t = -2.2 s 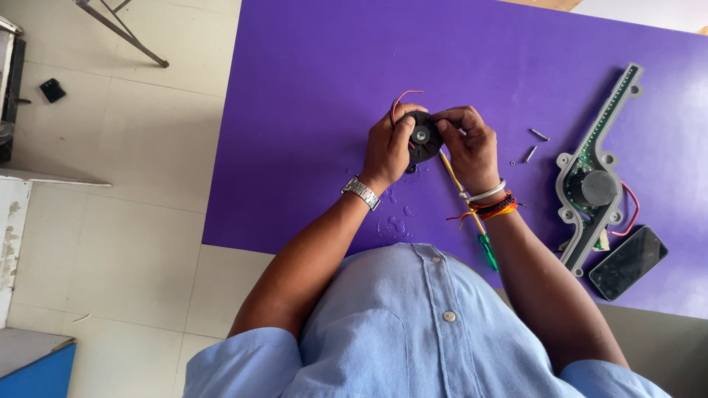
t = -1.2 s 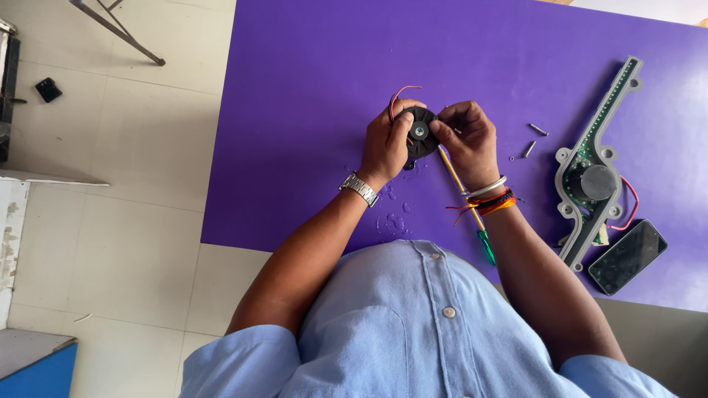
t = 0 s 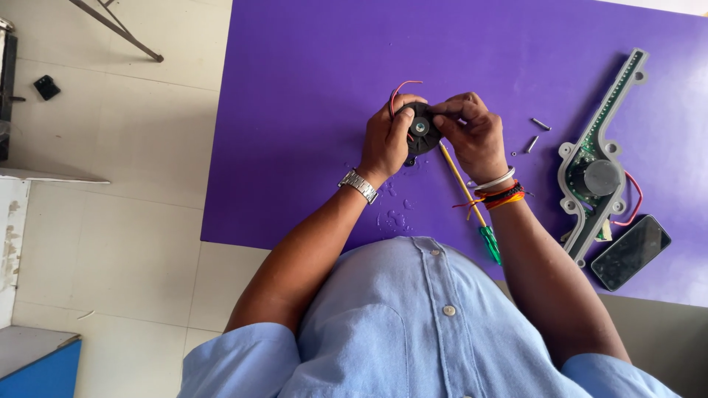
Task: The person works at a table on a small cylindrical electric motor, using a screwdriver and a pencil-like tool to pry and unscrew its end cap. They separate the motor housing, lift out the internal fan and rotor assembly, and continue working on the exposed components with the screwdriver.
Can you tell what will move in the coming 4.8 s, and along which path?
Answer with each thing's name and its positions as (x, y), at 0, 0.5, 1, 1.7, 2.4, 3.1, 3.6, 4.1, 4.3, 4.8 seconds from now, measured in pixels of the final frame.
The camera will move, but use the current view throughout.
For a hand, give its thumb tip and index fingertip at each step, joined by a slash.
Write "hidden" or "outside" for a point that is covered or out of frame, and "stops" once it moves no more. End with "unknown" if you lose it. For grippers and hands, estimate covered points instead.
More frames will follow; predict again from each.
black cylindrical motor with wires: (420, 128) (419, 129) (420, 128) (426, 135) (432, 121) (429, 128) (437, 128) (439, 134) (439, 135) (425, 142)
yellow screwdriver shaft: (462, 184) (462, 184) (462, 156) (520, 108) (601, 83) (467, 139) (514, 158) (541, 164) (540, 155) (520, 150)
green screwdriver handle: (491, 245) (491, 245) (489, 235) (395, 99) (396, 92) (394, 97) (398, 99) (401, 98) (400, 100) (389, 98)
left hand: (407, 109)/(421, 103) (406, 110)/(421, 106) (407, 111)/(423, 105) (416, 117)/(421, 76) (418, 99)/(414, 95) (416, 105)/(412, 98) (424, 108)/(419, 99) (431, 110)/(424, 99) (432, 113)/(423, 101) (419, 110)/(411, 94)
right hand: (436, 121)/(434, 110) (455, 105)/(455, 104) (464, 172)/(473, 165) (512, 100)/(517, 97) outside/(697, 114) (473, 157)/(464, 125) (485, 151)/(474, 121) (464, 134)/(471, 127) (468, 128)/(474, 124) (444, 125)/(456, 126)

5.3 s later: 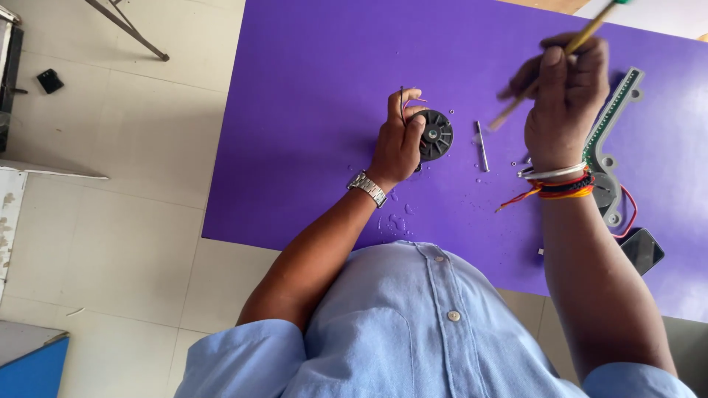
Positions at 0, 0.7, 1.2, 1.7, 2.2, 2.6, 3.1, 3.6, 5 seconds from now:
black cylindrical motor with wires: (431, 135) (428, 134) (423, 131) (418, 128) (416, 143) (418, 184) (415, 186) (419, 185) (421, 174)
yellow screwdriver shaft: (550, 69) (537, 68) (496, 40) (483, 50) (478, 88) (482, 146) (474, 169) (501, 140) (492, 124)
green screwdriver handle: (622, 1) (653, 6) (612, 5) (575, 4) (541, 3) (574, 87) (559, 168) (635, 65) (618, 29)
left hand: (418, 117)/(413, 91) (414, 116)/(424, 110) (410, 112)/(420, 110) (403, 109)/(416, 107) (404, 124)/(418, 120) (405, 168)/(420, 162) (401, 172)/(418, 163) (406, 170)/(421, 162) (407, 159)/(421, 151)
right hand: (550, 56)/(543, 62) (543, 42)/(561, 35) (490, 47)/(488, 40) (470, 62)/(473, 42) (460, 99)/(464, 82) (466, 163)/(469, 141) (462, 182)/(465, 160) (470, 146)/(484, 133) (477, 130)/(481, 111)

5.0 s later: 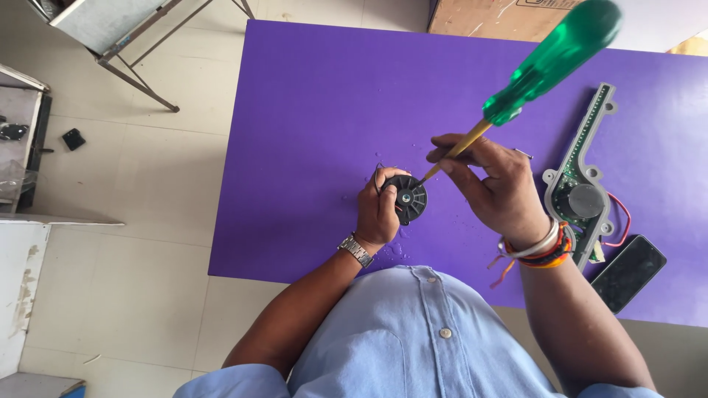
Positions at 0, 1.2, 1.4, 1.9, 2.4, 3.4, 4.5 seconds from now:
yellow screwdriver shaft: (456, 150) (466, 152) (456, 160) (451, 147) (451, 150) (452, 160) (464, 177)
green screwdriver handle: (555, 57) (572, 71) (549, 94) (519, 52) (533, 62) (568, 90) (450, 118)
right hand: (442, 158)/(444, 139) (437, 169)/(442, 144) (434, 175)/(433, 159) (437, 162)/(434, 140) (433, 163)/(442, 125) (435, 177)/(431, 162) (457, 181)/(469, 184)

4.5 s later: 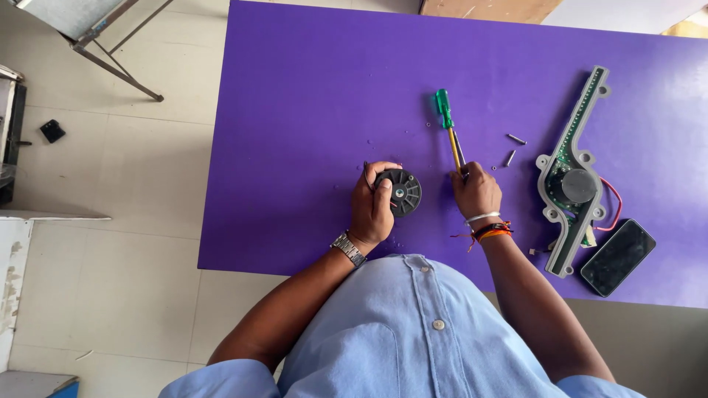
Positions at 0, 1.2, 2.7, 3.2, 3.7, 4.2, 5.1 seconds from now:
black cylindrical motor with wires: (399, 192) (395, 158) (389, 159) (392, 161) (391, 159) (392, 157) (395, 166)
yellow screwdriver shaft: (458, 168) (468, 145) stops
green screwdriver handle: (444, 108) (455, 98) stops
long metal bolt: (460, 149) (460, 149) (460, 149) (460, 149) (446, 144) hidden (315, 140)
left hand: (386, 180)/(394, 167) (408, 184)/(389, 132) (406, 183)/(383, 137) (407, 185)/(384, 137) (407, 183)/(382, 134) (408, 180)/(382, 133) (409, 190)/(348, 119)
right hand: (451, 172)/(463, 175) (397, 193)/(395, 134) (495, 178)/(505, 178) (501, 156)/(515, 152) (466, 161)/(473, 160) (465, 158)/(473, 152) (451, 133)/(455, 129)

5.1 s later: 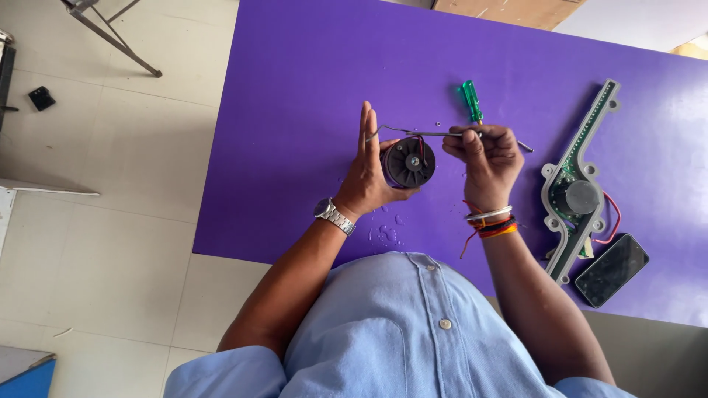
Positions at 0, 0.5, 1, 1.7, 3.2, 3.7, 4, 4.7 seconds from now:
long metal bolt: (445, 134) (447, 139) (494, 156) (441, 136) (441, 144) (430, 155) stops
left hand: (420, 188)/(367, 110) (415, 186)/(405, 132) (424, 187)/(411, 141) (414, 189)/(413, 113) (425, 176)/(399, 126) stops
right hand: (470, 134)/(474, 130) (452, 142)/(454, 140) (453, 157)/(477, 131) (420, 135)/(418, 135) (464, 137)/(465, 125) (441, 153)/(446, 138) (479, 147)/(495, 115) (452, 171)/(448, 142)

